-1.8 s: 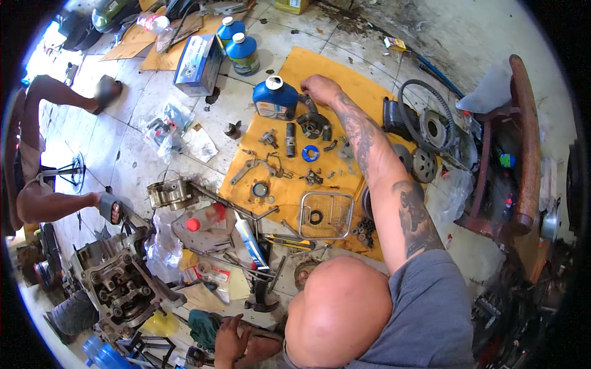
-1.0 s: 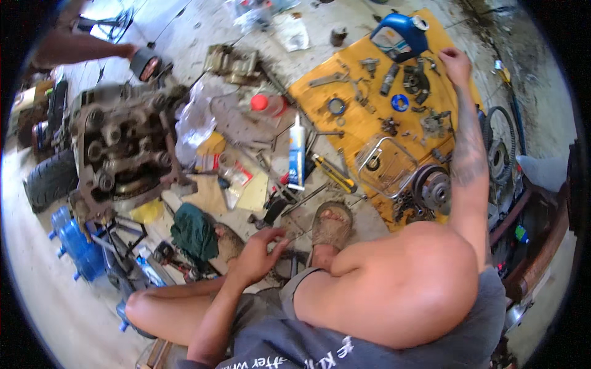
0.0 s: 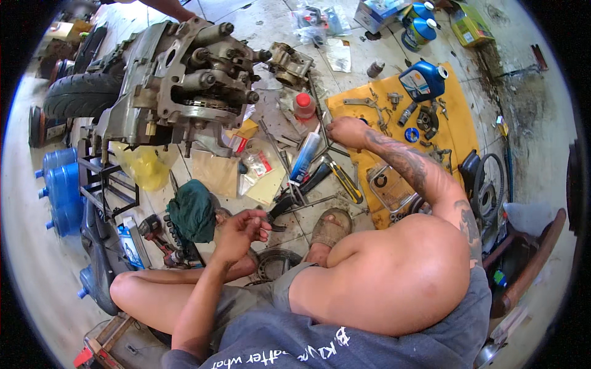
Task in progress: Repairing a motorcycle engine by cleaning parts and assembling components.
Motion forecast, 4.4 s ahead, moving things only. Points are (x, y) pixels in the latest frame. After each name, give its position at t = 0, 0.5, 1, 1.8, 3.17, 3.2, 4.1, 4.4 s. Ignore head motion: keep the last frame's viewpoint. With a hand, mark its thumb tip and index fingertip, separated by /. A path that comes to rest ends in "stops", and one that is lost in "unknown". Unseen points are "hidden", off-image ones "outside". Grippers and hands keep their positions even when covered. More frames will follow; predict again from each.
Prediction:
metal hex key: (323, 150) (310, 154) (312, 167) (238, 215) (243, 163) (240, 161) (217, 157) (218, 163)
small bolt: (320, 151) (298, 158) (269, 168) (218, 179) (245, 120) (244, 120) hidden hidden
left hand: (257, 219)/(266, 218) (251, 217)/(260, 215) (263, 172)/(275, 170) (207, 180)/(233, 180) (243, 105)/(245, 118) (241, 105)/(243, 117) (231, 117)/(239, 113) (222, 125)/(236, 131)
right hand: (335, 139)/(332, 136) (332, 155)/(329, 151) (323, 181)/(320, 183) (250, 227)/(255, 222) (236, 136)/(237, 141) (234, 135)/(236, 139) (220, 139)/(225, 141) (221, 142)/(215, 145)

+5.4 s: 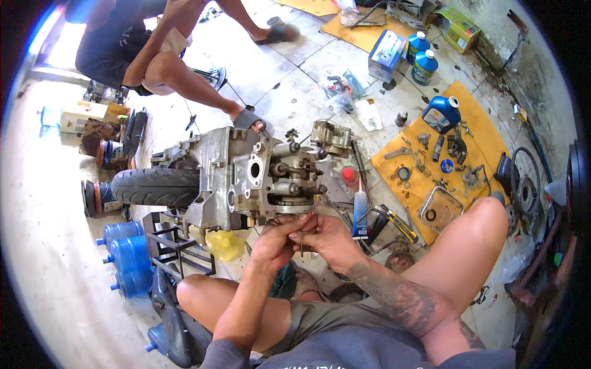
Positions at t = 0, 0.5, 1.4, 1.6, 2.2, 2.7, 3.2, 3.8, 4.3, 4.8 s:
metal hex key: (301, 242) (301, 234) (299, 228) (296, 228) (302, 230) (289, 233) (298, 232) (297, 225) (296, 245) (299, 234)
left hand: (300, 216)/(307, 214) (271, 235)/(274, 223) (268, 243)/(267, 231) (271, 242)/(270, 231) (260, 224)/(261, 217) (264, 224)/(266, 217) (285, 221)/(284, 214) (288, 226)/(283, 205) (267, 234)/(280, 223) (300, 245)/(300, 241)
right hand: (294, 233)/(291, 230) (295, 228)/(293, 228) (293, 214)/(297, 215) (294, 212)/(293, 215) (293, 215)/(294, 216) (290, 242)/(301, 240) (301, 241)/(311, 242) (300, 225)/(301, 226) (289, 224)/(290, 227) (289, 220)/(288, 224)

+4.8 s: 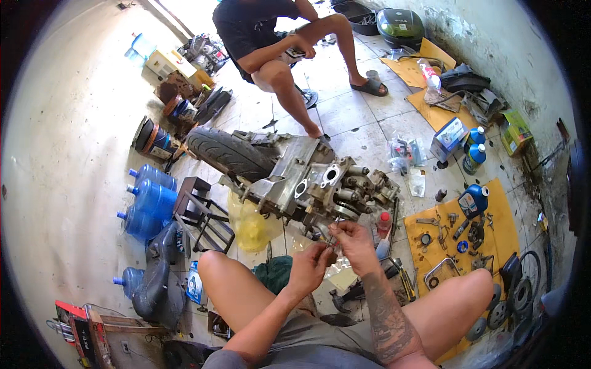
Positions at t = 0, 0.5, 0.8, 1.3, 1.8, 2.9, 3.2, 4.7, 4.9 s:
left hand: (330, 251)/(331, 249) (309, 241)/(314, 241) (309, 239)/(331, 249) (329, 247)/(326, 245) (312, 241)/(328, 250) (315, 246)/(332, 256) (316, 245)/(328, 253) (311, 245)/(320, 247) (311, 240)/(329, 251)

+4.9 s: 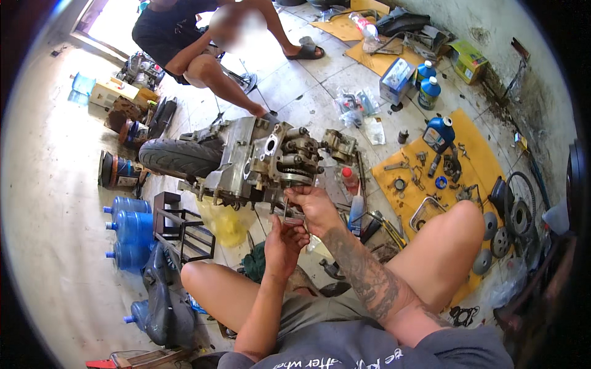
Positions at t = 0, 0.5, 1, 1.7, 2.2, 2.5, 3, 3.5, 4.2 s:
metal hex key: (285, 208) (286, 210) (297, 199) (297, 207) (292, 209) (291, 212) stops
left hand: (273, 217)/(296, 223) (291, 218)/(297, 225) (291, 197)/(291, 187) (293, 192)/(297, 189) (291, 220)/(300, 222) (301, 224)/(302, 218) (291, 228)/(292, 223) (290, 227)/(296, 227) (292, 228)/(299, 230)
right hand: (287, 191)/(285, 191) (287, 191)/(284, 195) (298, 199)/(299, 202) (301, 199)/(298, 202) (294, 190)/(287, 199) (294, 191)/(286, 200) (291, 195)/(286, 203) stops

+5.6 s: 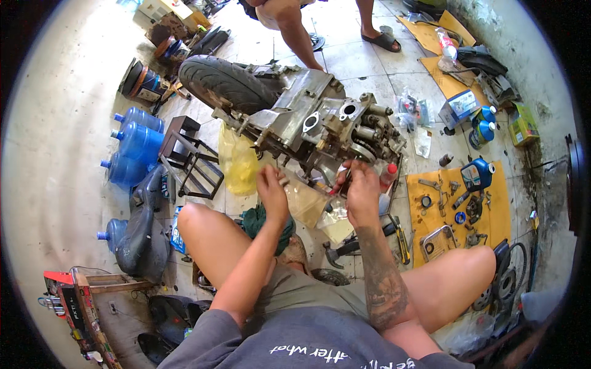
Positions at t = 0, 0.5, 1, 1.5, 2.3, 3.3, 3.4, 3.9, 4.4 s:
metal hex key: (340, 183) (346, 166) (344, 169) (341, 172) (329, 204) (375, 55) (376, 53) hidden hidden
black round engine flywheel: hidden hidden (296, 152) (290, 153) (297, 137) (286, 144) stops
left hand: (272, 166)/(276, 166) (268, 141)/(269, 136) (264, 139)/(274, 126) (262, 138)/(279, 124) (293, 139)/(293, 142) (289, 128)/(282, 149) stops
right hand: (353, 161)/(340, 168) (354, 157)/(343, 175) (355, 157)/(340, 176) (339, 175)/(337, 187) (327, 192)/(332, 208) (377, 64)/(378, 59) (379, 62)/(380, 57) (387, 62)/(389, 57) (406, 60)/(406, 57)

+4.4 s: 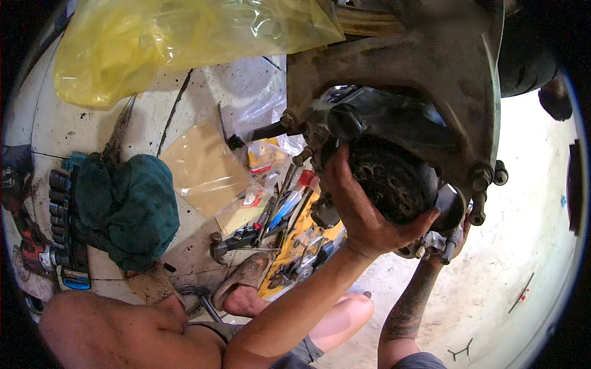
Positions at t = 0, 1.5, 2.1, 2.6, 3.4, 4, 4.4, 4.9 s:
metal hex key: hidden (393, 251) (401, 251) hidden hidden hidden (402, 240) hidden
black round engine flywheel: (386, 183) (357, 161) (372, 143) (374, 141) (355, 135) (352, 108) (360, 109) (368, 113)
left hand: (432, 210)/(347, 143) (425, 174)/(346, 113) (408, 162)/(332, 115) (408, 165)/(328, 112) (396, 151)/(332, 104) (378, 128)/(330, 98) (391, 132)/(331, 104) (406, 139)/(327, 106)
right hand: (460, 215)/(458, 204) (397, 263)/(398, 261) (399, 257)/(401, 257) (405, 260)/(404, 256) (393, 255)/(394, 252) (392, 246)/(396, 253) (391, 241)/(392, 252) (392, 241)/(392, 249)

